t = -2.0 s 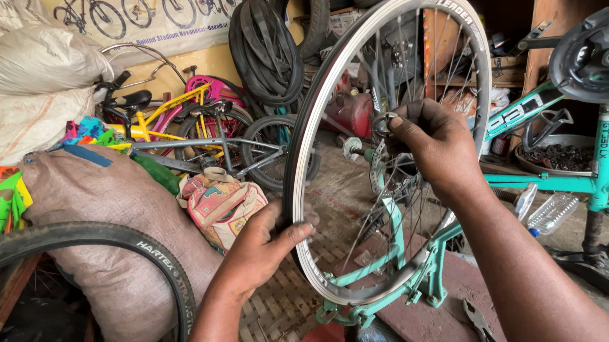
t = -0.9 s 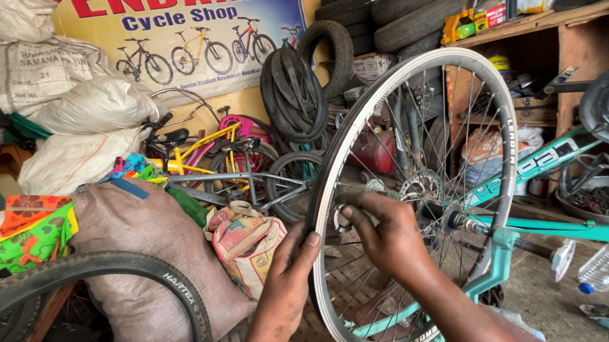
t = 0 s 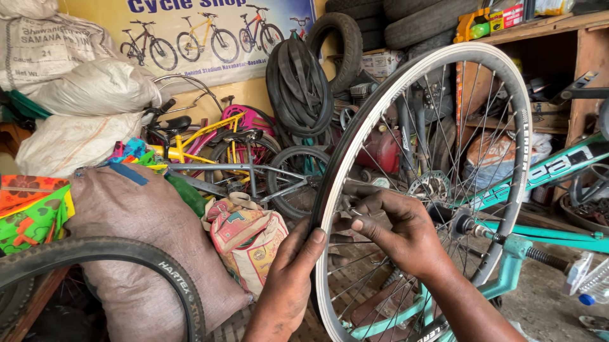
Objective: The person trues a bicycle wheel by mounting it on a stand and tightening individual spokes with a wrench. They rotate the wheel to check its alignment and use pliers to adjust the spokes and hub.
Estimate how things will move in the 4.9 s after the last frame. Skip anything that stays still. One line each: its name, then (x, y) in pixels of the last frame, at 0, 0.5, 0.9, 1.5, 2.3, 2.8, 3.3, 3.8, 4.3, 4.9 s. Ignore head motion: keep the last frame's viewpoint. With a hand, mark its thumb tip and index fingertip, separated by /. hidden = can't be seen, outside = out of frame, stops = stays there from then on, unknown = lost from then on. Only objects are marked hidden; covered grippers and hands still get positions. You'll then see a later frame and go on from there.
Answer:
right hand: (353, 224)/(358, 217) (349, 224)/(349, 209) (357, 232)/(354, 205) (355, 224)/(348, 197) (346, 223)/(344, 193) (353, 223)/(349, 196) (346, 224)/(347, 185) (346, 228)/(341, 197) (340, 224)/(352, 188) (351, 230)/(355, 217)

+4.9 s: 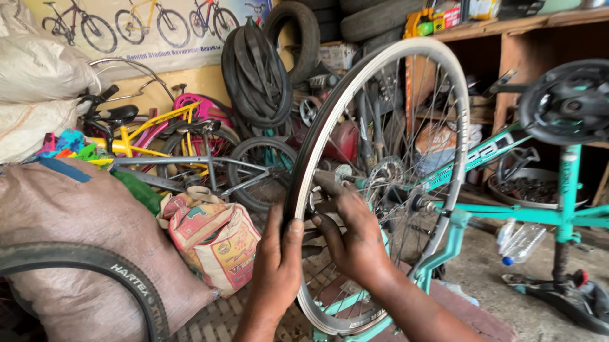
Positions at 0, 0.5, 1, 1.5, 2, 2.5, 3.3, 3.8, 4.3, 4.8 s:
silver spoked bicycle wheel: (381, 188) (381, 191) (390, 193) (418, 199) (411, 211) stops
small round metal spoke wrench: (321, 198) (482, 212) (486, 202) (529, 187) (478, 300) (457, 328) outside stops
left hand: (297, 220)/(300, 202) (324, 237)/(319, 229) (400, 313)/(390, 300) (407, 289)/(390, 294) outside outside outside/(362, 335) outside/(363, 325) outside/(364, 331) outside/(370, 335)
right hand: (320, 219)/(323, 206) (471, 224)/(481, 215) (483, 206)/(480, 206) (524, 199)/(529, 199) (476, 305)/(482, 302) (454, 333)/(460, 335) outside outside stops

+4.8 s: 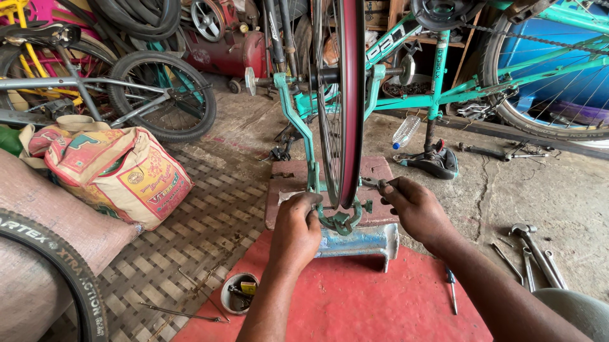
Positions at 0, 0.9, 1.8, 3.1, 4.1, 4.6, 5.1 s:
silver spoked bicycle wheel: (343, 78) (340, 78) (310, 74) (312, 77) (296, 77) (300, 76) (303, 77)
small round metal spoke wrench: (383, 185) (385, 173) (342, 181) (349, 176) (323, 175) stops
left hand: (313, 211)/(319, 197) (344, 164)/(334, 160) (345, 208)/(345, 197) (342, 209)/(341, 201) (315, 202)/(312, 196) (317, 204)/(313, 190) (318, 202)/(315, 191)
right hand: (384, 186)/(383, 194) (385, 168)/(380, 173) (352, 181)/(339, 175) (352, 170)/(346, 167) (331, 179)/(323, 169) (332, 184)/(324, 170) (325, 178)/(325, 172)

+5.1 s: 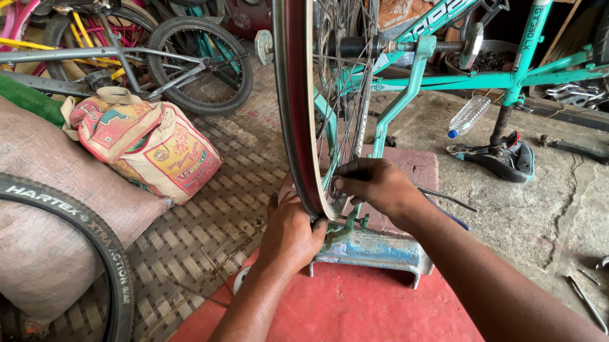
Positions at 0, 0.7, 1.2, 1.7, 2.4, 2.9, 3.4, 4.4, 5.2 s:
small round metal spoke wrench: (337, 189) (335, 188) (333, 192) (333, 190) (343, 186) (336, 187) (331, 190) (332, 188) (367, 174)
left hand: (325, 217)/(324, 202) (324, 218)/(324, 209) (324, 218)/(323, 213) (325, 218)/(323, 208) (322, 218)/(318, 212) (323, 219)/(318, 215) (321, 223)/(321, 215) (323, 223)/(322, 211) (313, 221)/(319, 204)
right hand: (337, 189)/(340, 180) (340, 194)/(342, 184) (334, 195)/(328, 187) (330, 193)/(344, 190) (350, 188)/(340, 178) (345, 190)/(337, 178) (334, 195)/(321, 183) (332, 185)/(350, 186) (365, 168)/(365, 163)

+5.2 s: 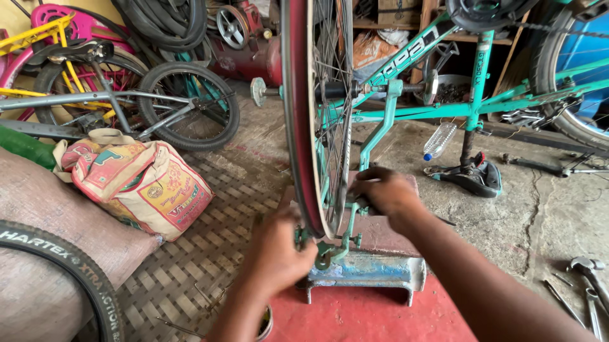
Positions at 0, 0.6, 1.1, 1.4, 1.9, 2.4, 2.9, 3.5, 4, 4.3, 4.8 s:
small round metal spoke wrench: (356, 193) (373, 209) (368, 212) (354, 209) (338, 201) (331, 205) (331, 207) (327, 208) (322, 206) (321, 205) (330, 204)
left hand: (312, 238)/(316, 223) (310, 230)/(306, 222) (310, 237)/(312, 223) (322, 245)/(318, 235) stops
right hand: (354, 188)/(353, 183) (388, 223)/(383, 216) (377, 227)/(374, 214) (358, 212)/(356, 198) (343, 205)/(339, 193) (339, 203)/(331, 198) (331, 209)/(332, 205) (332, 207)/(328, 202) (323, 203)/(333, 203) (322, 204)/(336, 205) (333, 203)/(348, 202)

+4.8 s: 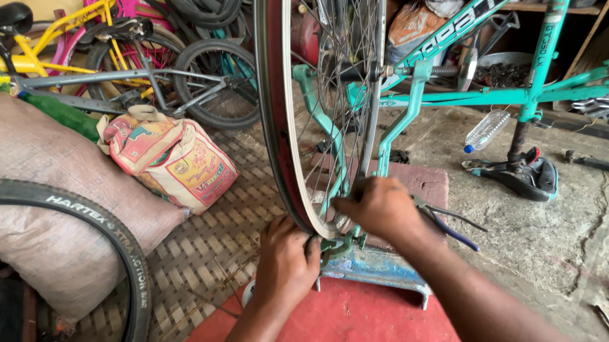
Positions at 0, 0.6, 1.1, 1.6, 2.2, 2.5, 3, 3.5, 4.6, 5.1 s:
small round metal spoke wrench: (334, 204) (332, 207) (333, 206) (330, 207) (328, 206) (330, 208) (347, 194) (328, 200) (350, 200) (338, 206)
right hand: (336, 204)/(354, 203) (338, 206)/(329, 195) (337, 203)/(331, 198) (330, 207)/(325, 205) (326, 205)/(338, 204) (334, 204)/(343, 203) (349, 198)/(339, 191) (334, 209)/(320, 198) (349, 199)/(349, 192) (333, 209)/(349, 203)

